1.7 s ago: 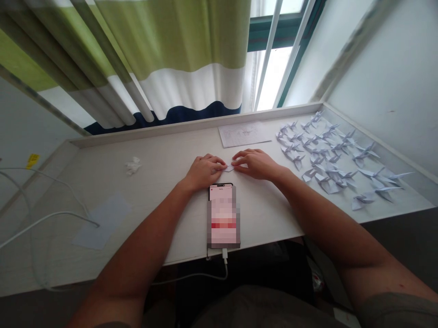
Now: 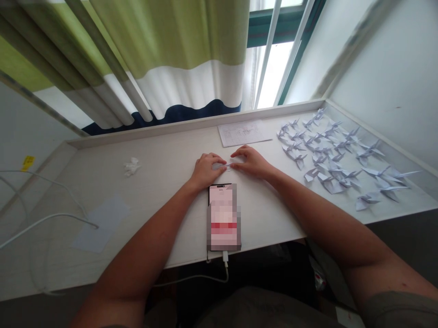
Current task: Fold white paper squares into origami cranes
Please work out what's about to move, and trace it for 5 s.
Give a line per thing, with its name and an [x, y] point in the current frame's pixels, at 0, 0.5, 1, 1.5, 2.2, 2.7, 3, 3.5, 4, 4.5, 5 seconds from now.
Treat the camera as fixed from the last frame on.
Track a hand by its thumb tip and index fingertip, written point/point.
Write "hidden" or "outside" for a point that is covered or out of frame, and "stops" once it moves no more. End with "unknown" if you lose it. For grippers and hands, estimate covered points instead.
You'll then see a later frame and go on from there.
white folded origami paper: [228, 165] [227, 161] [227, 158] [226, 158] [226, 157] [227, 158] [223, 155] [229, 165] [229, 168] [227, 165] [225, 166]
left hand: [225, 167]/[227, 164] [225, 164]/[220, 165] [229, 159]/[228, 165] [229, 160]/[228, 164] [232, 163]/[226, 167] [230, 163]/[227, 165] [228, 159]/[225, 163] [223, 166]/[223, 168] stops
right hand: [230, 165]/[229, 159] [230, 164]/[228, 156] [227, 160]/[226, 147] [226, 161]/[226, 146] [223, 158]/[227, 162] [229, 150]/[229, 162] [231, 154]/[228, 151] [226, 167]/[223, 170] [225, 170]/[225, 173] [226, 166]/[226, 169] [226, 167]/[227, 168]

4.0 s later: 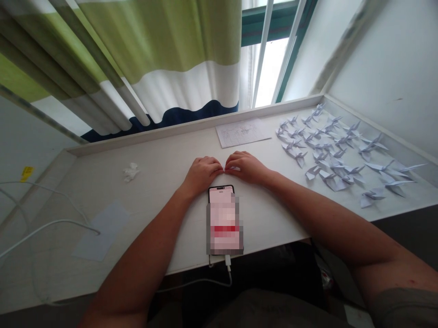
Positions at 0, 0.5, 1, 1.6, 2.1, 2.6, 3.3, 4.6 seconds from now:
white folded origami paper: [229, 169] [226, 167] [225, 167] [226, 166] [225, 165] [224, 163] [225, 158] [224, 166]
left hand: [222, 170]/[223, 173] [221, 167]/[221, 171] [223, 169]/[221, 169] [223, 169]/[222, 162] [222, 168]/[220, 166] [226, 160]/[220, 160] [227, 162]/[223, 161] [222, 165]/[221, 165]
right hand: [225, 172]/[225, 174] [226, 167]/[225, 170] [225, 168]/[227, 169] [233, 164]/[231, 161] [230, 167]/[225, 160] [224, 163]/[225, 162] [222, 165]/[227, 168] [227, 163]/[224, 163]

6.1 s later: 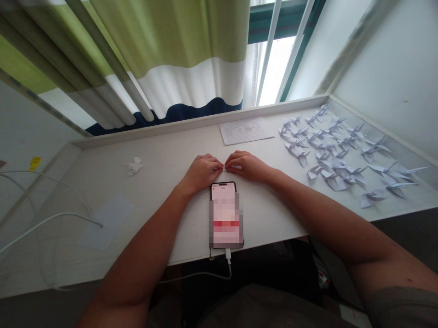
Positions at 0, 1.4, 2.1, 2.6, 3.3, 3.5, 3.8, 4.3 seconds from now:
white folded origami paper: [225, 169] [227, 166] [228, 166] [226, 166] [225, 161] [224, 152] stops
left hand: [222, 170]/[224, 173] [222, 169]/[224, 165] [215, 169]/[225, 170] [213, 170]/[221, 175] [227, 163]/[226, 162] [226, 155]/[223, 156] [226, 156]/[220, 154] [230, 159]/[226, 157]
right hand: [226, 170]/[225, 173] [233, 164]/[228, 163] [234, 167]/[230, 172] [234, 168]/[230, 172] [226, 161]/[224, 161] [226, 156]/[226, 153] stops

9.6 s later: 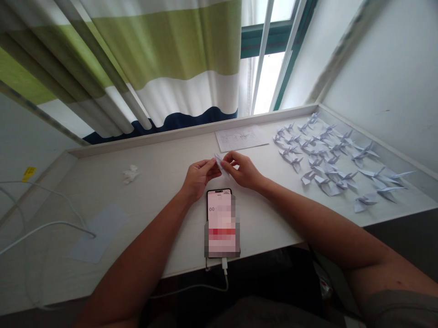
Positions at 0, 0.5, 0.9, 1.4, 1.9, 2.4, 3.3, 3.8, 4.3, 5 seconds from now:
left hand: [220, 159]/[220, 164] [224, 164]/[219, 164] [225, 164]/[221, 161] [221, 161]/[217, 162] [221, 162]/[214, 166] [222, 160]/[216, 161] [221, 166]/[225, 161] [222, 168]/[225, 164] [220, 163]/[222, 159] [223, 164]/[222, 163]
right hand: [219, 163]/[225, 167] [217, 168]/[222, 170] [217, 164]/[226, 162] [216, 169]/[217, 161] [216, 167]/[219, 171] [215, 166]/[222, 170] stops

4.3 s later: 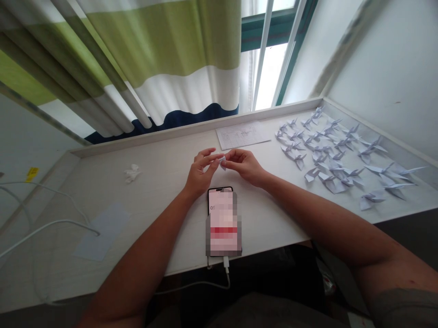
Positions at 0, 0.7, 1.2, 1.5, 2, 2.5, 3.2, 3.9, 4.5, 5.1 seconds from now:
left hand: [220, 161]/[223, 157] [223, 162]/[223, 161] [222, 161]/[221, 163] [223, 160]/[221, 159] [222, 161]/[216, 154] [223, 161]/[218, 156] [223, 158]/[218, 159] [222, 160]/[212, 163] [226, 164]/[225, 157] [224, 161]/[222, 157]

